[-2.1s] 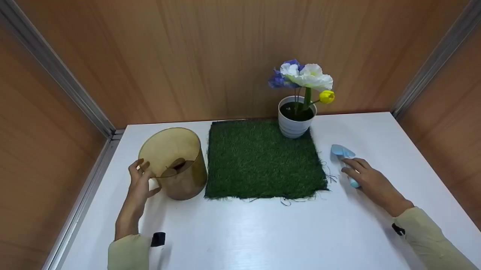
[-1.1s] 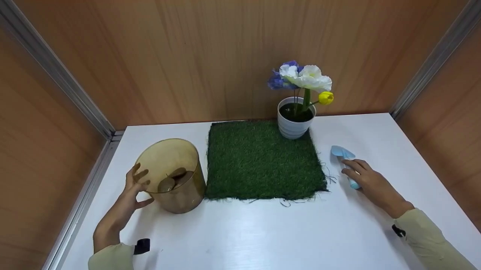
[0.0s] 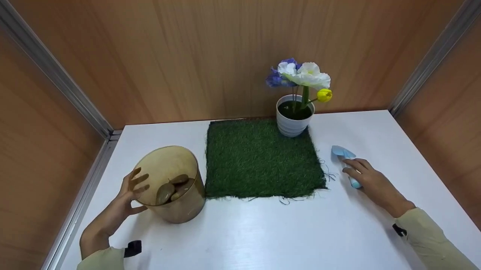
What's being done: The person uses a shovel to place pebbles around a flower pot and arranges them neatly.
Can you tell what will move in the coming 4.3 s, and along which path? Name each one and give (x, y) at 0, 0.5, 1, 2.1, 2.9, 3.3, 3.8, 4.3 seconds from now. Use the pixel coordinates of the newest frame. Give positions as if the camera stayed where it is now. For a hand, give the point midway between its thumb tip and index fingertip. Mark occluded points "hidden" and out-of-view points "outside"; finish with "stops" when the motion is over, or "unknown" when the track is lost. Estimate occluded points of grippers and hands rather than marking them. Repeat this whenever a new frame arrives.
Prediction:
translucent amber container: (170, 184) (170, 191) (171, 198) (187, 206) (200, 207) (210, 207) (223, 207) (225, 207)
small tan pebble: hidden (178, 202) (183, 210) (197, 217) (209, 218) (218, 219) (228, 218) (230, 217)
glossy brown pebble: hidden hidden hidden (205, 223) (218, 224) (228, 225) (240, 225) (241, 225)
left hand: (137, 180) (139, 186) (144, 192) (158, 194) (172, 194) (182, 195) (194, 194) (196, 193)
right hand: (346, 179) (347, 179) (346, 179) (346, 177) (344, 177) (345, 177) (345, 177) (339, 172)

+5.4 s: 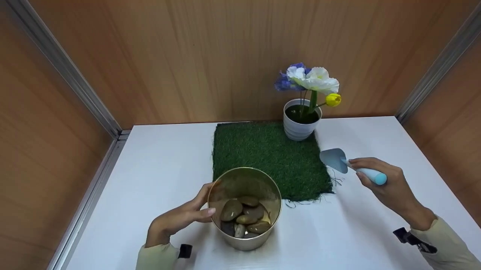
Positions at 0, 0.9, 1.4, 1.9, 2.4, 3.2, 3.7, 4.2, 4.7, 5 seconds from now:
translucent amber container: (245, 208) (257, 208) (263, 208) (269, 209) (273, 208) stops
light blue garden shovel: (349, 165) (340, 167) (320, 177) (295, 192) (289, 201) (284, 205) (286, 213) (285, 218) (282, 215) (282, 215)
small tan pebble: (247, 219) (257, 220) (262, 219) (267, 219) (270, 220) (269, 222) (272, 233) (270, 233) stops
glossy brown pebble: (259, 227) (269, 228) (274, 228) (279, 229) (281, 229) (283, 229) hidden hidden hidden hidden
left hand: (217, 194) (230, 195) (236, 194) (241, 194) (246, 193) stops
right hand: (351, 171) (351, 169) (334, 180) (303, 195) (289, 202) (279, 208) (278, 213) (279, 220) (275, 211) (275, 209)

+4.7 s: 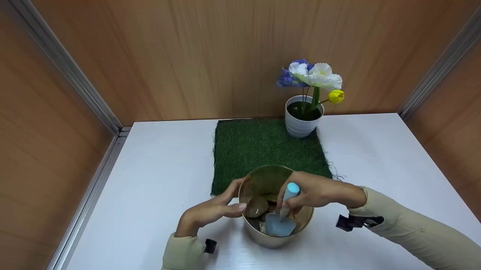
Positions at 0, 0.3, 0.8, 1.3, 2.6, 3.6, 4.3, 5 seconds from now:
light blue garden shovel: (284, 212) (284, 213) (285, 210) (284, 207) (290, 200) (294, 201) (310, 177) (329, 151)
small tan pebble: (270, 232) (269, 232) (268, 232) (263, 229) (260, 221) (262, 217) (278, 184) (297, 152)
right hand: (277, 208) (277, 207) (278, 202) (279, 196) (293, 187) (301, 184) (322, 162) (341, 141)

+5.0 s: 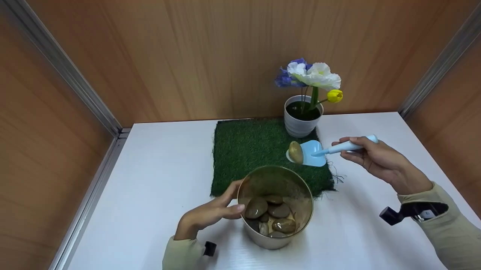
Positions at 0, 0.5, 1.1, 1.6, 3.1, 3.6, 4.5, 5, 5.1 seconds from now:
light blue garden shovel: (328, 151) (331, 147) (332, 150) (333, 152) (333, 152) (336, 150) (322, 152) (306, 165) (303, 168)
small tan pebble: (295, 152) (301, 146) (304, 144) stops
right hand: (340, 140) (343, 139) (343, 144) (339, 148) (342, 145) (346, 142) (336, 142) (316, 155) (313, 158)

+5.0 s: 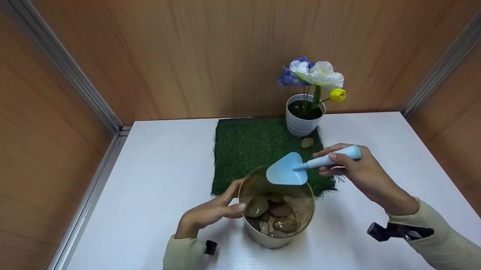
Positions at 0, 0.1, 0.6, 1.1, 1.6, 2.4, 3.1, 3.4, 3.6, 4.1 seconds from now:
light blue garden shovel: (308, 165) (305, 167) (293, 180) (290, 188) (287, 201) (288, 209) (289, 209) (289, 207) (288, 207) (286, 209)
glossy brown pebble: (285, 224) (285, 224) (285, 224) (285, 224) (285, 224) (285, 224) (281, 232) (280, 232) (280, 232) (276, 231)
right hand: (318, 155) (315, 158) (298, 178) (290, 190) (285, 205) (286, 216) (282, 210) (283, 207) (281, 208) (278, 208)

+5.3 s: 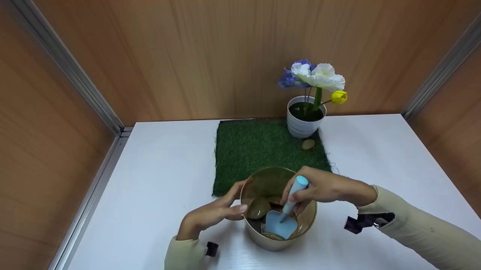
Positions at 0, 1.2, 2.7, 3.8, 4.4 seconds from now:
light blue garden shovel: (287, 210) (288, 205) (292, 202) (292, 199) (303, 185)
glossy brown pebble: (273, 235) (265, 230) (264, 224) (262, 220) (273, 199)
right hand: (282, 203) (287, 192) (297, 188) (299, 185) (313, 168)

